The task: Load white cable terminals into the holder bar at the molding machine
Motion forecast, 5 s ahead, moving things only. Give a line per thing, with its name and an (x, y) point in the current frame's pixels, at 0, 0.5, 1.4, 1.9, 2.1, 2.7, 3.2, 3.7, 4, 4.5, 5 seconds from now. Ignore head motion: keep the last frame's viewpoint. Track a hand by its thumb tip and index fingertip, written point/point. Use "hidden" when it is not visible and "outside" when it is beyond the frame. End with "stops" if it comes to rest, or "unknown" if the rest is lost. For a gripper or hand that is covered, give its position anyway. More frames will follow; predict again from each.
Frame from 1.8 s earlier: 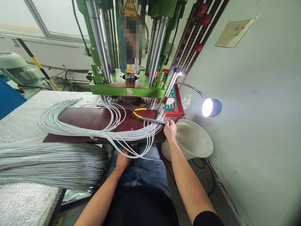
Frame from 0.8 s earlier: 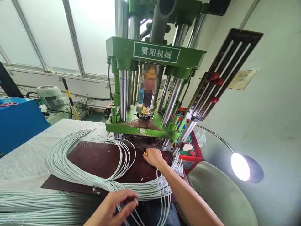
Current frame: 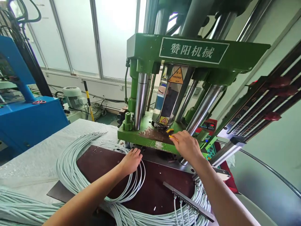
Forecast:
yellow-handled cutters: (170, 134) (175, 135) (181, 136) stops
left hand: (137, 163)/(140, 161) (124, 156)/(127, 156) (140, 161)/(142, 160) (160, 172)/(162, 176) (168, 202)/(165, 203) (157, 207)/(157, 210) (155, 205)/(157, 211) (166, 197)/(162, 203) (161, 192)/(155, 192) (163, 192)/(156, 191) (163, 192)/(155, 190)
right hand: (171, 138)/(172, 140) (178, 144)/(178, 144) (179, 177)/(178, 177) (180, 175)/(180, 177) (180, 175)/(179, 177) (180, 174)/(179, 177) (180, 174)/(179, 176) (180, 174)/(179, 176) (181, 173)/(180, 176) stops

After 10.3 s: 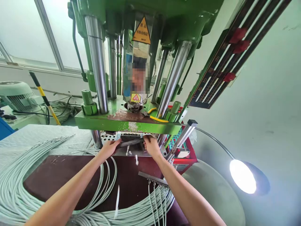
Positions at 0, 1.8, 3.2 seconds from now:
metal holder bar: (153, 178) (153, 178) (153, 170)
metal holder bar: (131, 143) (126, 153) (150, 157)
white plastic sprue: (136, 159) outside hidden
left hand: (123, 139)/(121, 149) (118, 152)/(109, 164) (177, 221)/outside
right hand: (140, 141)/(141, 141) outside (172, 179)/(165, 172)

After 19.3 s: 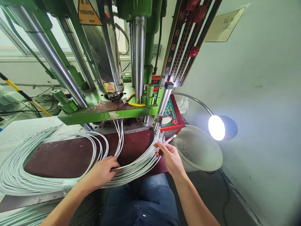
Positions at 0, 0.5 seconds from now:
small bunch of white cables: (146, 157) (136, 162)
left hand: (121, 169)/(117, 177) (127, 172)/(118, 179)
right hand: (158, 142)/(154, 148) (146, 158)/(138, 158)

